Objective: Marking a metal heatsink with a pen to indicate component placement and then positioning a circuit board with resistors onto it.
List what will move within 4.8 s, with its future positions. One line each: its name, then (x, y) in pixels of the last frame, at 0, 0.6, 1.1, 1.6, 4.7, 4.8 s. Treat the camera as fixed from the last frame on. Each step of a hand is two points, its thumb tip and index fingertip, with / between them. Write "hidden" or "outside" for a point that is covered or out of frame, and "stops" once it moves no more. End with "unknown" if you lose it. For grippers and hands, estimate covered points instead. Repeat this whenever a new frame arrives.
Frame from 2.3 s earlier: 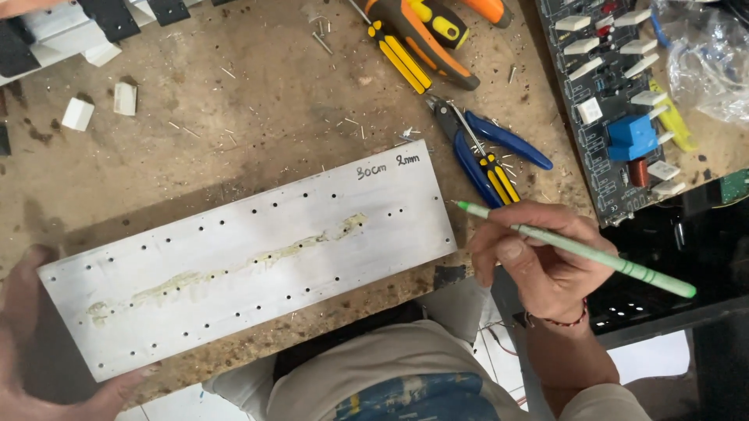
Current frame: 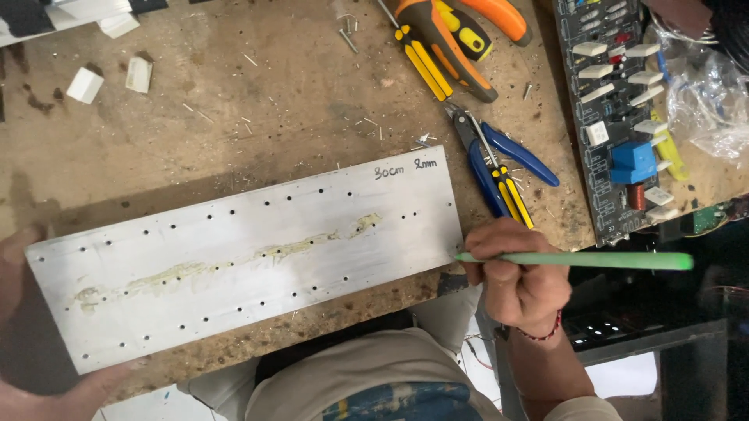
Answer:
green pen: (576, 258) (520, 310) (521, 293) (518, 293) (545, 147) (546, 148)
left hand: (133, 356)/(38, 225) (139, 364)/outside (136, 363)/outside (133, 359)/(5, 258) unknown
right hand: (500, 262)/(480, 249) (443, 297)/(436, 273) (443, 284)/(437, 266) (439, 286)/(433, 267) (476, 157)/(458, 159) (471, 155)/(465, 158)

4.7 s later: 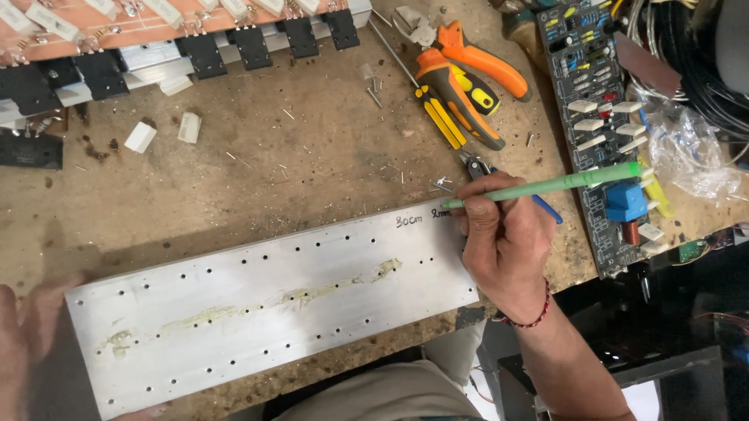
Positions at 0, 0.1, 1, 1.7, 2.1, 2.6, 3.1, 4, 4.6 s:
green pen: (542, 187) (543, 188) (498, 201) (496, 200) (545, 204) (570, 362) (580, 378) (511, 367) (454, 389)
right hand: (481, 196)/(464, 196) (477, 193)/(470, 196) (433, 216)/(436, 210) (432, 216)/(438, 208) (469, 200)/(455, 204) (509, 339)/(493, 322) (498, 328)/(484, 332) (432, 349)/(428, 319) (385, 382)/(387, 346)

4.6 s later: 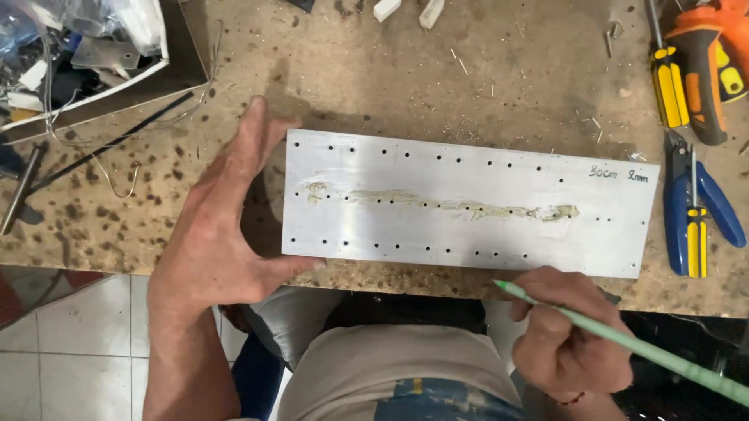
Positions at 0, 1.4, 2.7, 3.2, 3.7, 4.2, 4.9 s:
green pen: (626, 341) (552, 362) (510, 358) (367, 375) (466, 365) (585, 361) (714, 379)
left hand: (333, 263)/(247, 113) (333, 256)/(250, 121) (340, 265)/(249, 143) (339, 271)/(253, 143) (339, 273)/(255, 132) (339, 275)/(256, 132) (339, 271)/(230, 156)
right hand: (546, 311)/(539, 285) (495, 336)/(489, 312) (467, 329)/(482, 305) (340, 329)/(338, 317) (421, 334)/(429, 309) (528, 311)/(534, 295) (632, 326)/(633, 277)

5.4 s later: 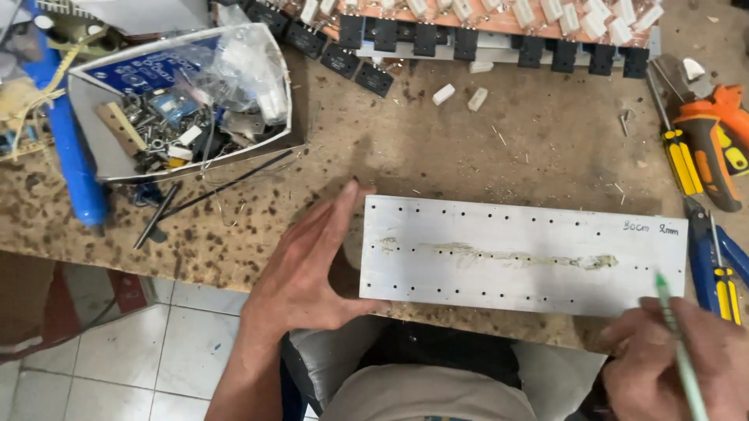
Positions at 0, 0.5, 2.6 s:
green pen: (682, 353) hidden (682, 136)
left hand: (389, 308)/(346, 186) (391, 299)/(335, 174) (249, 257)/(242, 230)
right hand: (664, 323)/(616, 334) (661, 125)/(667, 119) unknown

